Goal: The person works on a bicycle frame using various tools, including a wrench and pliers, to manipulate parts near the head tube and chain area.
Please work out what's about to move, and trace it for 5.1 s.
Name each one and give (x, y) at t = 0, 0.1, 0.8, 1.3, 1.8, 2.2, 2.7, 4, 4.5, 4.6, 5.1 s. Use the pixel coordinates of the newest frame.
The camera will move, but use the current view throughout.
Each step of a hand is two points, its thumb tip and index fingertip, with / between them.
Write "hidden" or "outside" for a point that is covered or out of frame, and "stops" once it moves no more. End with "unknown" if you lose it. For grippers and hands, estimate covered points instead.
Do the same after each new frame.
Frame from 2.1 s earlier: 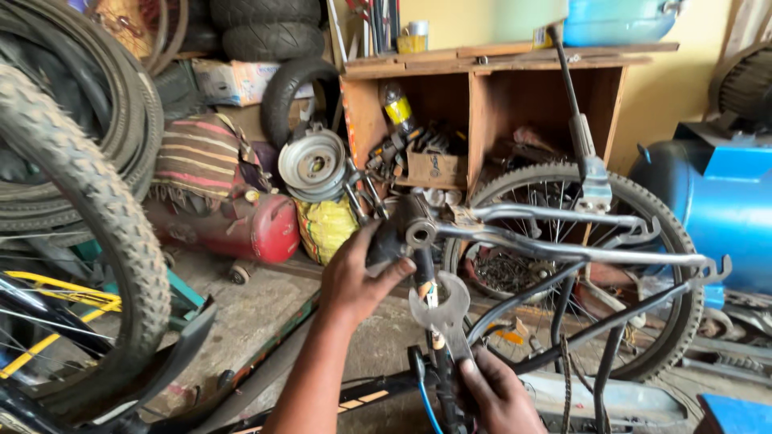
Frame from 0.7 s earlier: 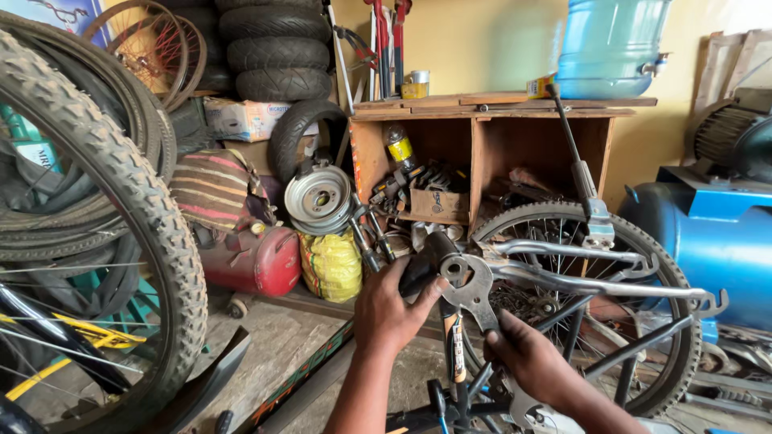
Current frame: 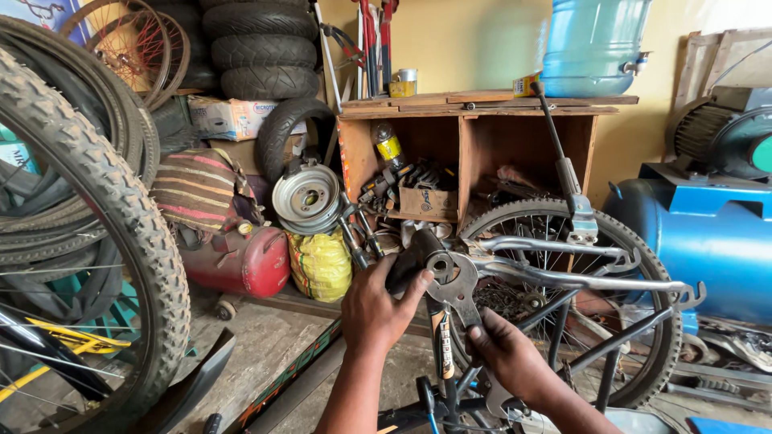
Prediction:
large flat steel wrench: (478, 335) (483, 331) (386, 167) (317, 313) (465, 353) (441, 361) (398, 344) (538, 221) (394, 213) (397, 248) (405, 345)
left hand: (432, 273)/(402, 264) (433, 274)/(404, 264) (286, 218)/(288, 164) (229, 323)/(233, 318) (422, 402)/(419, 397) (449, 260)/(431, 250) (425, 261)/(421, 248) (441, 264)/(434, 232) (416, 214)/(398, 208) (394, 234)/(378, 220) (355, 327)/(364, 337)
right hand: (470, 331)/(467, 338) (479, 332)/(478, 339) (409, 233)/(418, 216) (307, 389)/(316, 370) (448, 378)/(446, 386) (456, 391)/(440, 383) (389, 352)/(381, 340) (535, 214)/(512, 216) (360, 185)/(293, 168) (318, 197)/(227, 117) (372, 414)/(368, 407)

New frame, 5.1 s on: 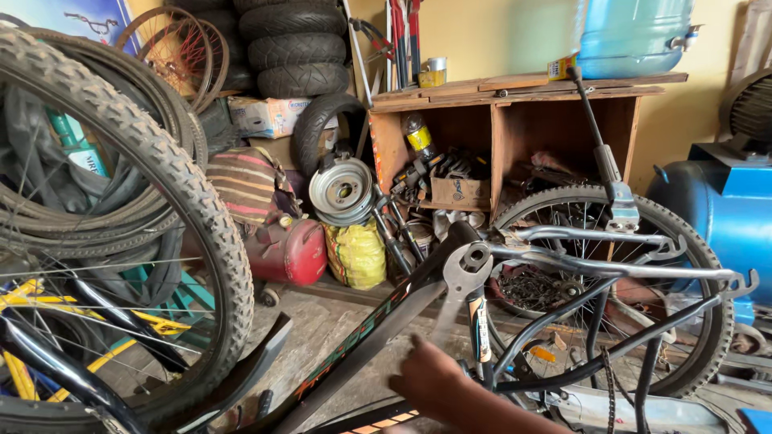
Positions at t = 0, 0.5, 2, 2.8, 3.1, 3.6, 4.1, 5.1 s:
large flat steel wrench: (442, 332) (534, 323) (373, 299) (528, 323) (530, 322) (588, 267) (525, 154) (455, 152)
round threaded bottom bracket cup: (476, 256) (461, 257) (471, 255) (463, 258) (458, 253) (468, 253) (480, 253) (473, 255)
left hand: (395, 314)/(403, 324) (516, 294)/(506, 299) (243, 341)/(275, 317) (511, 301)/(507, 307) (509, 304)/(507, 305) (514, 270)/(501, 248) (476, 235)/(469, 237) (458, 241)/(454, 244)
right hand: (412, 395)/(407, 388) (566, 383)/(562, 368) (316, 336)/(297, 304) (567, 388)/(540, 373) (549, 385)/(565, 324) (643, 295)/(615, 262) (542, 92)/(539, 42) (418, 82)/(420, 52)

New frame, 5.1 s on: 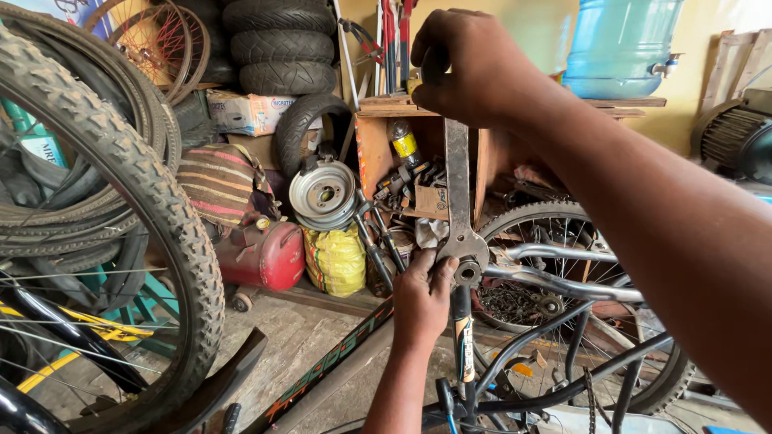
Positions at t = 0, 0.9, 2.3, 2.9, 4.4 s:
large flat steel wrench: (457, 166) (365, 265) (371, 340) (390, 342) (374, 314)
left hand: (454, 258)/(448, 260) (201, 257)/(213, 241) (293, 337)/(291, 343) (352, 399)/(344, 377) (336, 339)/(327, 352)
right hand: (424, 90)/(428, 59) (271, 280)/(254, 222) (438, 309)/(422, 320) (416, 315)/(406, 305) (423, 297)/(404, 305)

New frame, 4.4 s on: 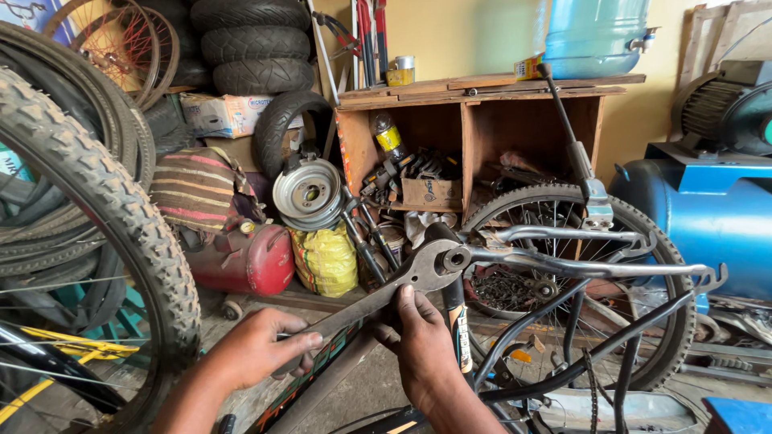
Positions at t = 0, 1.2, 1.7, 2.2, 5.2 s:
large flat steel wrench: (356, 311) (349, 316) (358, 319) (381, 311) hidden
left hand: (317, 342)/(309, 356) (321, 338)/(311, 357) (336, 351)/(311, 328) (362, 359)/(351, 300) (457, 296)/(439, 223)
right hand: (406, 289)/(386, 299) (357, 292)/(419, 282) (358, 299)/(412, 290) (369, 307)/(426, 301) unknown

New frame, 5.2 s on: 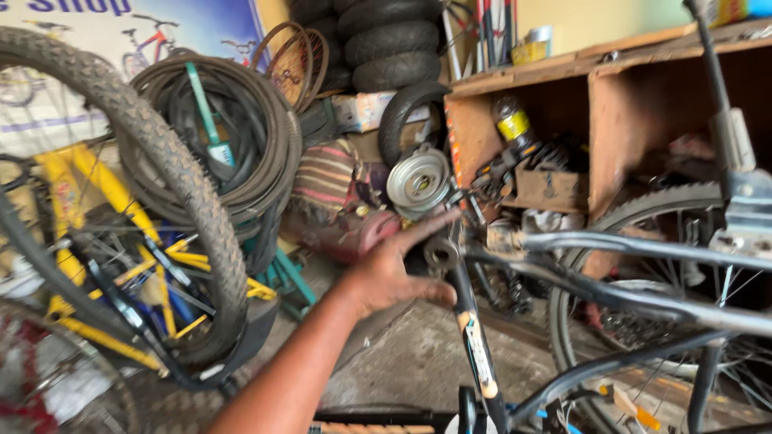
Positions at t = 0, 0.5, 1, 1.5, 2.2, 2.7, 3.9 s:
large flat steel wrench: hidden (402, 303) (382, 304) (380, 305) (392, 308) outside outside
round threaded bottom bracket cup: (440, 254) (440, 254) (439, 258) (457, 256) (464, 255) (442, 263) (442, 263)
left hand: (448, 301)/(452, 214) (441, 272)/(467, 222) (443, 252)/(471, 225) (451, 244)/(476, 233) (451, 239)/(471, 226) (440, 289)/(445, 250) outside

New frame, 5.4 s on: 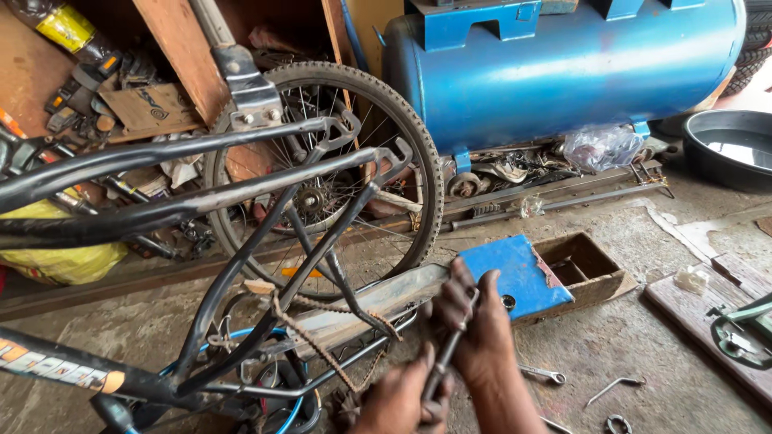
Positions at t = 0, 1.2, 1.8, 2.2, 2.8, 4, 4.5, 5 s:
dark steel bottom bracket spindle: (448, 350) (244, 283) outside outside outside hidden hidden hidden
dark greasy rag: (346, 412) (435, 193) (7, 164) (24, 155) (22, 158) (22, 165) (29, 165) (27, 161)
left hand: (428, 348)/(444, 388) (231, 291)/(257, 265) outside outside outside outside outside outside
right hand: (498, 266)/(461, 269) (437, 159)/(429, 165) outside outside outside outside outside outside

